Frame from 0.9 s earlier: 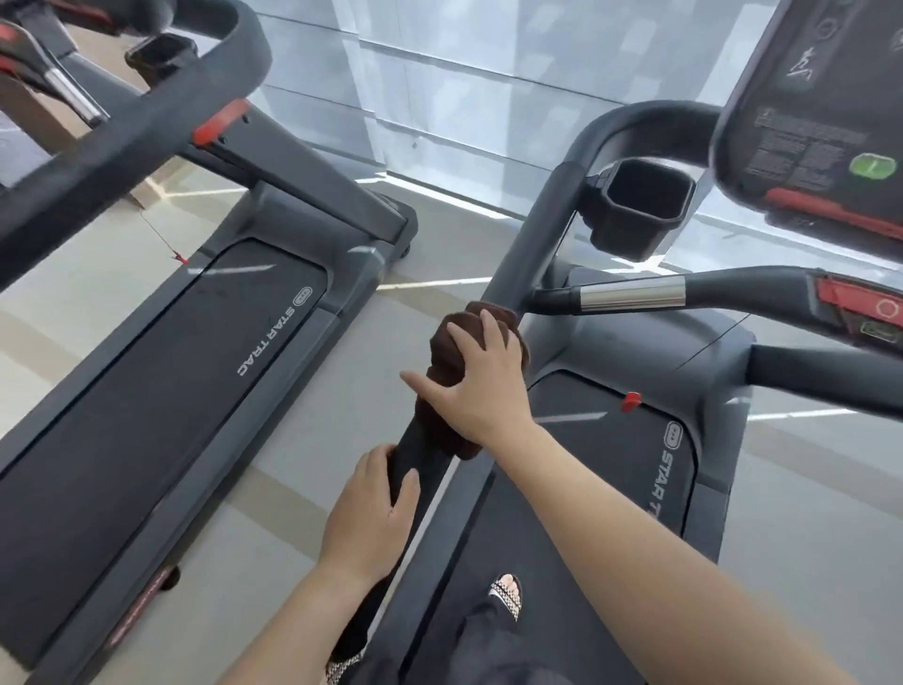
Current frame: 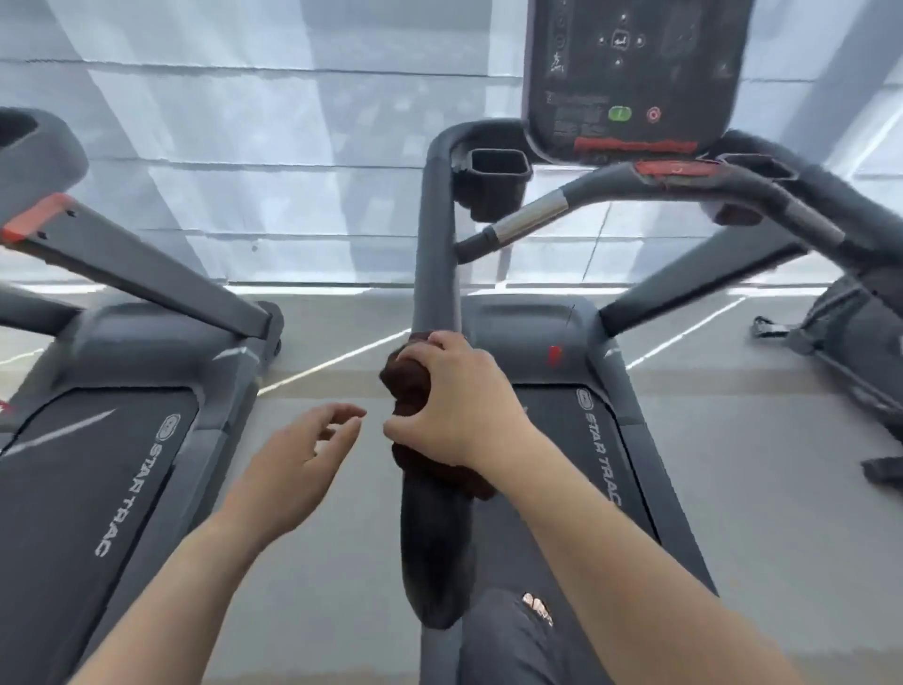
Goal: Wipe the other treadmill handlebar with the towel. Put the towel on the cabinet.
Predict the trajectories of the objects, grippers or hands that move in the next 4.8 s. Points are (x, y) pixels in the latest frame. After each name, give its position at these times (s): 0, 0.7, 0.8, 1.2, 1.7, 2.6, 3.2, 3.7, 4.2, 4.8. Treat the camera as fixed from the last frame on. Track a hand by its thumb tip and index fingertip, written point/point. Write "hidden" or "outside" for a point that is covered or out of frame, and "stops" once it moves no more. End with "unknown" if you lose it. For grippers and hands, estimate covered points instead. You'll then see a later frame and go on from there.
dark brown towel: (435, 412) outside outside hidden hidden hidden hidden hidden hidden hidden
left hand: (357, 419)/(368, 410) outside outside unknown
right hand: (387, 413)/(397, 355) outside outside unknown

